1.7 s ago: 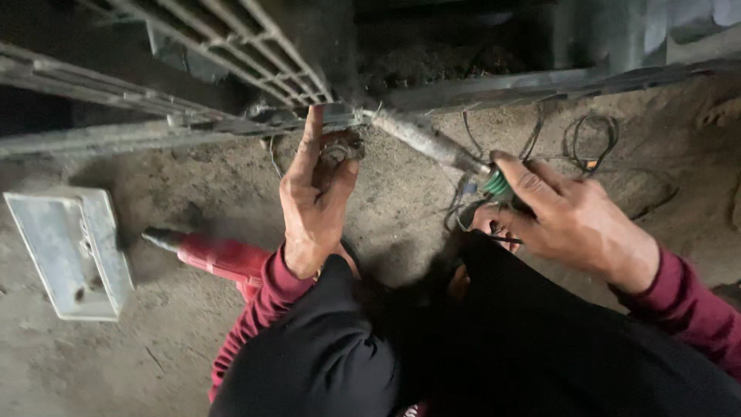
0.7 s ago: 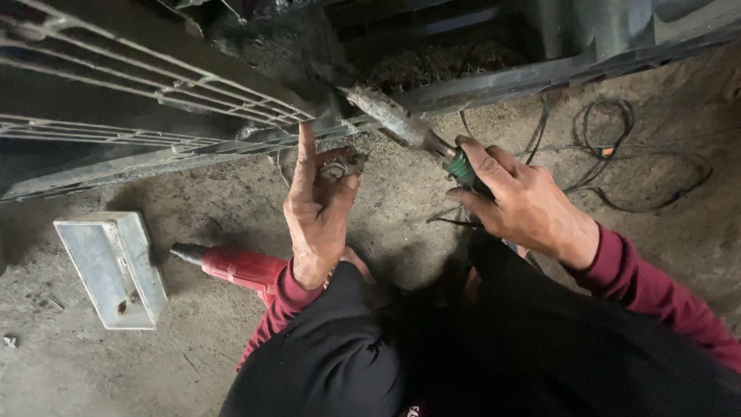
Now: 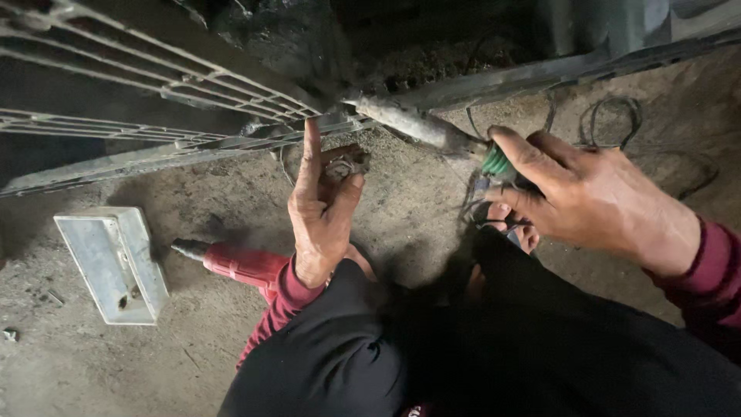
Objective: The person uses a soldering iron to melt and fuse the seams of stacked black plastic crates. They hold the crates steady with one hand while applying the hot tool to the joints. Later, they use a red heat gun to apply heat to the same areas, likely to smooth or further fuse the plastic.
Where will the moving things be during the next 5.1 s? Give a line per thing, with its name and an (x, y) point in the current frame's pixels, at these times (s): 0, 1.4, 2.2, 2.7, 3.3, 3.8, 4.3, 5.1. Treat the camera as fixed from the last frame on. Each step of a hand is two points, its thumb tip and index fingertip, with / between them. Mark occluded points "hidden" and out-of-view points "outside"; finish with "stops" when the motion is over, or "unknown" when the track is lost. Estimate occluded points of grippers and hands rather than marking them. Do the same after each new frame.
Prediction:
green-handled soldering iron: (461, 141) (462, 132) (461, 155) (447, 153) (440, 137) (425, 140) (427, 143) (423, 147)
dirty grey crumpled rag: (345, 167) (349, 168) (354, 168) (355, 172) (361, 174) (362, 174) (362, 171) (333, 134)
left hand: (356, 179)/(305, 122) (359, 180)/(308, 125) (363, 183)/(309, 122) (365, 185)/(311, 123) (371, 186)/(319, 122) (373, 188)/(331, 125) (370, 184)/(322, 127) (337, 144)/(336, 134)
right hand: (497, 195)/(497, 128) (554, 177)/(500, 173) (536, 191)/(486, 191) (475, 217)/(485, 146) (472, 200)/(457, 144) (449, 203)/(439, 146) (457, 204)/(446, 171) (460, 209)/(442, 184)

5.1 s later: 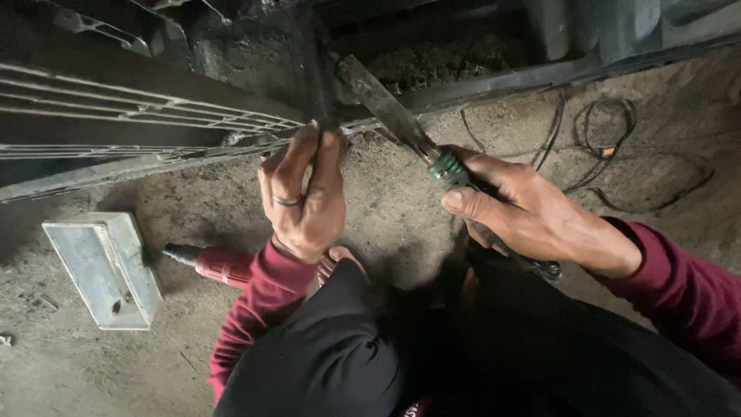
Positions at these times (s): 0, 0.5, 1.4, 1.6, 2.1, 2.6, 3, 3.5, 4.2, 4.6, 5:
green-handled soldering iron: (419, 142) (440, 148) (443, 151) (433, 164) (440, 178) (474, 145) (482, 146) (443, 181) (350, 174) (320, 164) (307, 167)
red heat gun: (225, 265) (225, 265) (225, 265) (225, 265) (225, 265) (225, 265) (225, 265) (225, 265) (225, 265) (229, 255) (242, 252)
dirty grey crumpled rag: (328, 131) (316, 133) (289, 94) (286, 94) (287, 91) (305, 137) (318, 170) (332, 206) (192, 249) (165, 243) (165, 243)
left hand: (333, 141)/(330, 131) (318, 159)/(317, 142) (292, 129)/(299, 101) (288, 127)/(304, 97) (285, 127)/(300, 88) (325, 125)/(318, 113) (335, 105)/(338, 71) (342, 241)/(337, 218) (129, 306)/(131, 297) (271, 243)/(259, 261) (306, 268)/(269, 257)
right hand: (457, 206)/(440, 180) (478, 213)/(469, 147) (500, 214)/(509, 194) (477, 220)/(459, 156) (482, 240)/(482, 172) (494, 215)/(507, 153) (507, 211)/(512, 156) (486, 236)/(475, 178) (395, 211)/(366, 175) (364, 195)/(343, 157) (356, 194)/(323, 148)

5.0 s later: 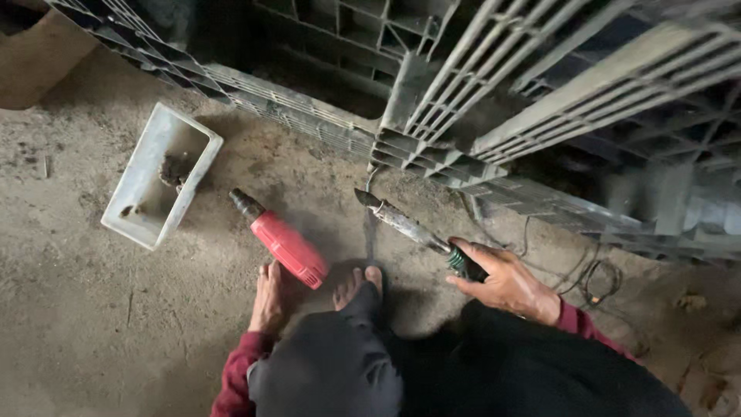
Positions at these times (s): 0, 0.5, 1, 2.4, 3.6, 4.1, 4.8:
green-handled soldering iron: (425, 237) (479, 253) outside hidden hidden hidden hidden
red heat gun: (285, 244) (248, 277) outside hidden hidden hidden hidden
left hand: (300, 289)/(278, 258) (259, 333)/(237, 294) outside unknown
right hand: (450, 284)/(449, 237) (530, 320)/(530, 259) outside unknown

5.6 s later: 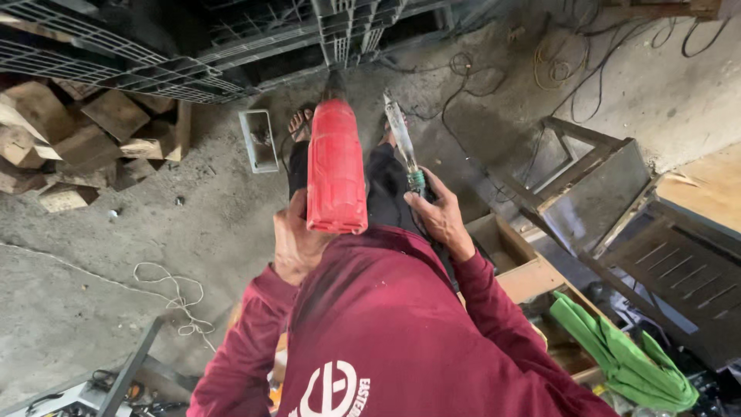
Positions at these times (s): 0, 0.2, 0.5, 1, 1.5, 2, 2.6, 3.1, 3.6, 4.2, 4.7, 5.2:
green-handled soldering iron: (409, 154) (408, 153) (414, 150) (407, 155) (402, 151) (394, 149) (399, 136) (380, 146) (402, 132) (412, 127) (410, 125) (406, 117)
red heat gun: (336, 164) (341, 175) (348, 176) (356, 177) (350, 169) (335, 163) (322, 164) (345, 163) (387, 133) (352, 58) (336, 56) (334, 56)
left hand: (350, 219)/(327, 198) (350, 219)/(326, 202) (351, 219)/(330, 206) (357, 212)/(337, 199) (359, 212)/(330, 191) (344, 201)/(320, 184) (337, 214)/(308, 194) (345, 201)/(325, 183) (376, 178)/(363, 148) (354, 101)/(342, 86) (351, 87)/(354, 93) (351, 86)/(349, 85)
right hand: (408, 199)/(415, 172) (408, 192)/(413, 168) (413, 188)/(419, 163) (408, 193)/(415, 166) (406, 192)/(410, 168) (401, 187)/(404, 164) (401, 174)/(408, 150) (383, 181)/(389, 158) (401, 163)/(403, 146) (409, 151)/(415, 142) (407, 149)/(412, 139) (403, 142)/(409, 130)

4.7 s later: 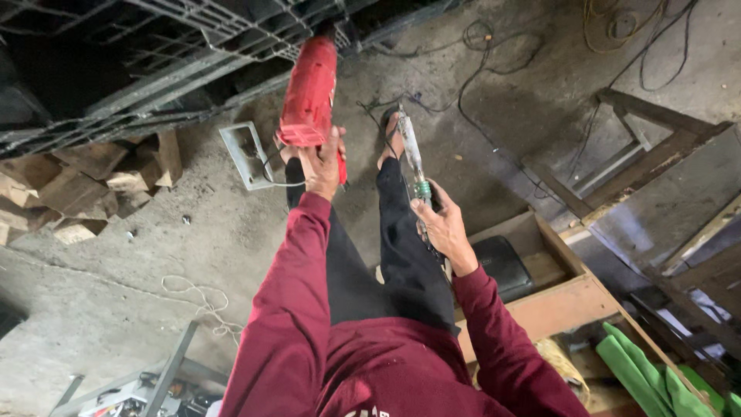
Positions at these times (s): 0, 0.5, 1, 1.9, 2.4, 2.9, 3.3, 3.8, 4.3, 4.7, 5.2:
green-handled soldering iron: (417, 166) (410, 159) (409, 157) (406, 152) (398, 140) (402, 97) (398, 96) (382, 103) (373, 118) (371, 117) (366, 111)
red heat gun: (310, 93) (308, 94) (308, 92) (304, 93) (311, 90) (292, 103) (262, 111) (281, 130) (280, 150) (279, 146) (289, 159)
left hand: (335, 129)/(341, 133) (334, 129)/(333, 125) (334, 127)/(332, 120) (330, 124)/(330, 119) (335, 124)/(334, 117) (310, 137)/(320, 125) (290, 153)/(289, 135) (310, 166)/(306, 155) (298, 189)/(302, 172) (307, 183)/(305, 172) (283, 196)/(302, 178)
right hand: (414, 202)/(422, 181) (408, 195)/(415, 172) (408, 197)/(415, 171) (407, 194)/(413, 167) (396, 176)/(403, 152) (387, 132)/(393, 122) (381, 136)/(389, 119) (366, 140)/(376, 114) (360, 157)/(366, 131) (359, 155)/(365, 129) (358, 150)/(363, 126)

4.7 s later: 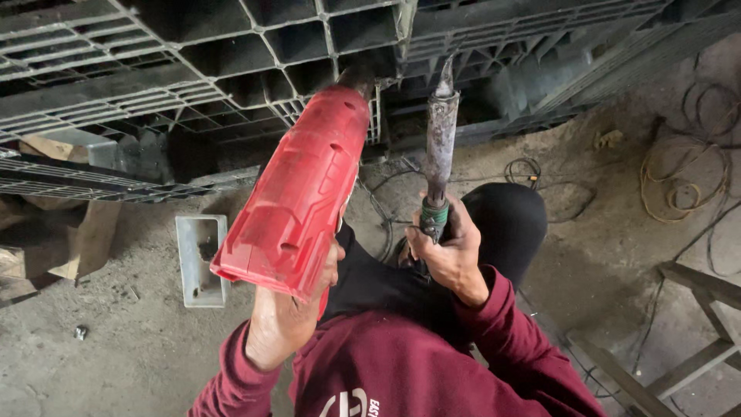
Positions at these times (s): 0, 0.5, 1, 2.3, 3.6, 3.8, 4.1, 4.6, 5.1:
green-handled soldering iron: (438, 181) (431, 172) (425, 173) (415, 182) stops
red heat gun: (298, 188) (306, 213) (306, 207) (311, 197) (314, 194) stops
left hand: (329, 257)/(328, 239) (282, 271)/(318, 248) (311, 277)/(331, 254) (329, 283)/(335, 259) (326, 274)/(337, 257) (328, 277)/(337, 262) (327, 276)/(330, 254) (327, 278)/(331, 257) (329, 276)/(337, 262)
right hand: (409, 232)/(425, 196) (407, 224)/(422, 191) (405, 227)/(417, 191) (399, 237)/(410, 203) stops

